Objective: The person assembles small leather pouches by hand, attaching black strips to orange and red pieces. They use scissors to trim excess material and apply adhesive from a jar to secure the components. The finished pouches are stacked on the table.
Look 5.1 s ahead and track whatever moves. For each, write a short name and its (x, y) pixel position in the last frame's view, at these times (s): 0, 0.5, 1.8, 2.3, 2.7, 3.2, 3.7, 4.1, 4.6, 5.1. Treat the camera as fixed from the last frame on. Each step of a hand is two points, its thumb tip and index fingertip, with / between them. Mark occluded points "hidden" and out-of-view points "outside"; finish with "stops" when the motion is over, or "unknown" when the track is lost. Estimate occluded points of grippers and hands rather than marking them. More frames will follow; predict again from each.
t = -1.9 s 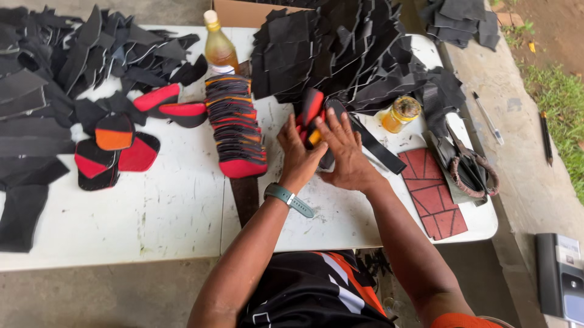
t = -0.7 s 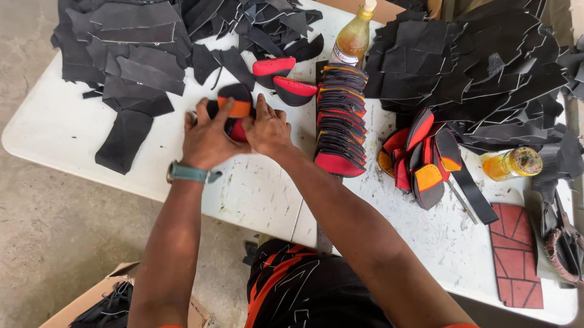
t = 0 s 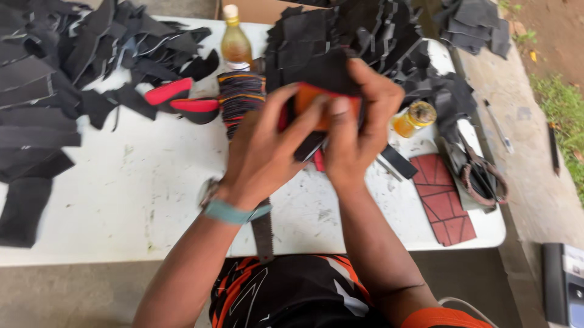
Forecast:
small bunch of orange, red and black pouches: (321, 102) (324, 121) (312, 126) stops
wide black leather strip with grey back: (395, 160) (395, 160) (395, 160) (395, 160) (386, 165) (398, 167) (427, 145) (418, 154) stops
bunch of thin black strips: (387, 167) (387, 167) (400, 175) (406, 183) (351, 194) (389, 181) (392, 174) (413, 171) (410, 156) (410, 156)
thin black strip: hidden hidden hidden hidden hidden hidden hidden hidden (388, 166) (378, 176)
left hand: (300, 161)/(312, 107) (350, 152)/(361, 103) (353, 154)/(349, 147) (376, 197)/(393, 174) (346, 174)/(343, 167) (391, 168)/(382, 174) (383, 163)/(385, 167) (396, 177)/(386, 160) (389, 156)/(381, 164) (375, 159)/(374, 169)
right hand: (340, 104)/(353, 81) (387, 148)/(393, 141) (423, 181)/(423, 177) (391, 194)/(390, 186) (380, 180)/(393, 156) (394, 175)/(394, 165) (428, 160)/(440, 151) (389, 156)/(394, 155) (388, 168)/(397, 157) (384, 178)/(392, 163)

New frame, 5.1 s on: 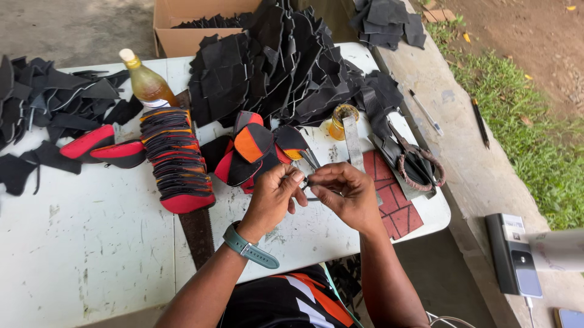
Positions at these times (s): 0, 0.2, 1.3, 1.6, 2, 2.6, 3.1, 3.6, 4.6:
thin curved black strip: (315, 185) (315, 177) (338, 170) stops
thin black strip: (308, 190) (304, 191) (235, 223) (275, 220) (286, 205) (258, 204) (262, 198) (191, 196) (288, 222)
black pouch with red and orange sides: (120, 153) (120, 153) (120, 153) (120, 153) (120, 153) (120, 153) (123, 152) (105, 160) (248, 200)
left hand: (301, 174)/(304, 182) (296, 172)/(300, 179) (212, 212)/(221, 217) (251, 211)/(257, 218) (273, 201)/(278, 207) (115, 321)/(101, 313) (119, 169)/(103, 130) (108, 168)/(83, 161) (231, 208)/(228, 179)
right hand: (316, 190)/(320, 174) (317, 184)/(324, 169) (361, 140)/(360, 129) (365, 136)/(363, 131) (291, 219)/(296, 184) (265, 201)/(261, 195) (269, 194)/(265, 191) (187, 196)/(183, 189) (277, 213)/(268, 179)

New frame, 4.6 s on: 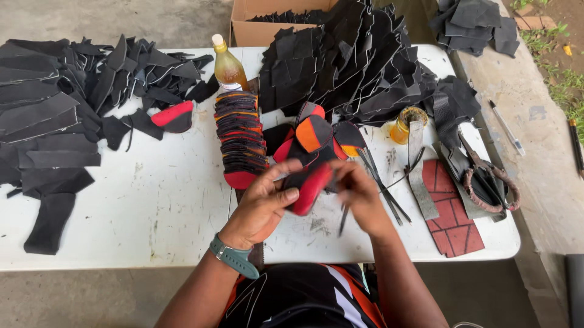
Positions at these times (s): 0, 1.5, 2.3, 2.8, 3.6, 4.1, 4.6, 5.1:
thin black strip: (345, 214) (334, 175) (321, 182) (316, 183) (320, 180) (322, 183) (314, 186) (324, 194)
black pouch with red and orange sides: (308, 188) (306, 177) (310, 177) (307, 178) (305, 178) (301, 182) (298, 184) (282, 175)
left hand: (296, 190)/(295, 165) (290, 174)/(293, 166) (298, 176)/(303, 170) (302, 178)/(308, 174) (296, 185)/(296, 177) (301, 190)/(294, 182) (296, 190)/(292, 177) (286, 191)/(276, 181)
right hand: (336, 204)/(332, 170) (342, 182)/(337, 180) (326, 187)/(327, 181) (319, 187)/(320, 183) (327, 183)/(329, 180) (329, 179)/(327, 177) (321, 180)/(319, 180) (331, 205)/(338, 198)

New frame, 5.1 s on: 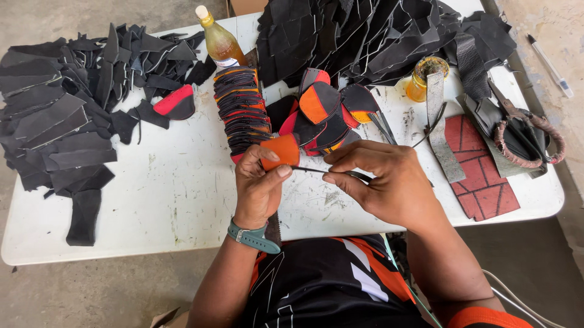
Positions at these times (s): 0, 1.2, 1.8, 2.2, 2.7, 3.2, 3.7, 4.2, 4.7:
thin black strip: (319, 170) (309, 164) (304, 170) (304, 167) (312, 156) (311, 159) (315, 156) (309, 167) (320, 165)
black pouch with red and orange sides: (280, 152) (292, 164) (289, 169) (292, 165) (276, 158) (280, 161) (285, 163) (285, 166) (309, 152)
left hand: (286, 169)/(274, 159) (290, 187)/(272, 168) (285, 189)/(270, 169) (296, 180)/(285, 148) (283, 161)/(265, 141) (286, 166)/(267, 144) (291, 172)/(273, 146) (288, 185)/(276, 148) (300, 170)/(296, 137)
right hand: (329, 181)/(336, 172) (318, 164)/(322, 160) (315, 164)/(319, 160) (309, 164)/(320, 160) (318, 170)/(320, 163) (313, 166)/(315, 159) (322, 154)/(327, 151) (317, 159)/(318, 159) (313, 176)/(314, 159)

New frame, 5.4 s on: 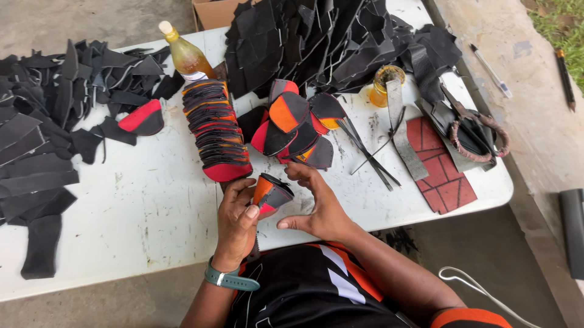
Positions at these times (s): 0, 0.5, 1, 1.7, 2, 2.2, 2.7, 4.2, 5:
thin black strip: (278, 185) (285, 201) (285, 206) (286, 206) hidden hidden hidden (287, 189) (277, 198)
black pouch with red and orange sides: (271, 194) (279, 187) (285, 189) (283, 189) (286, 184) (282, 189) (286, 201) (289, 199) (262, 207)
left hand: (255, 207)/(253, 179) (269, 198)/(258, 176) (278, 204)/(263, 175) (275, 203)/(262, 175) (287, 203)/(264, 162) (302, 203)/(281, 178) (262, 183)/(280, 179) (281, 203)/(285, 196) (229, 189)/(236, 186)
right hand: (281, 226)/(291, 169) (287, 210)/(290, 207) (288, 210)/(293, 206) (288, 210)/(294, 206) (299, 212)/(298, 195) (304, 200)/(305, 184) (288, 226)/(291, 188) (293, 206)/(288, 190) (277, 212)/(282, 213)

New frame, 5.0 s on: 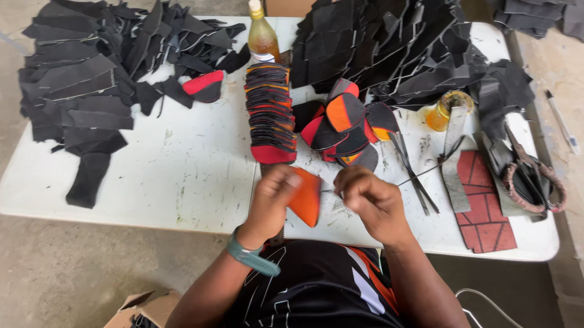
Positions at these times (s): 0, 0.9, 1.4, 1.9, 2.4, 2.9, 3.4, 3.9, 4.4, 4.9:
thin black strip: (331, 191) (379, 206) (406, 148) (442, 195) stops
black pouch with red and orange sides: (305, 196) (213, 106) (218, 104) (224, 106) (215, 112) stops
yellow and black pouch: hidden hidden hidden hidden (287, 69) (279, 65) (281, 85) (356, 190) (354, 187) (385, 218)
left hand: (290, 169)/(297, 168) (198, 106)/(188, 100) (203, 113)/(202, 109) (217, 110)/(211, 103) (279, 88)/(276, 72) (295, 93)/(282, 69) (287, 93)/(271, 66) (353, 200)/(353, 154) (351, 186)/(342, 161) (382, 217)/(384, 197)
right hand: (344, 204)/(346, 207) (367, 185)/(365, 176) (410, 154)/(410, 143) (370, 108)/(372, 100) (299, 60)/(299, 60) (290, 56)/(294, 57) (314, 91)/(310, 90) (380, 172)/(390, 167) (379, 222)/(379, 192) (389, 205)/(389, 200)

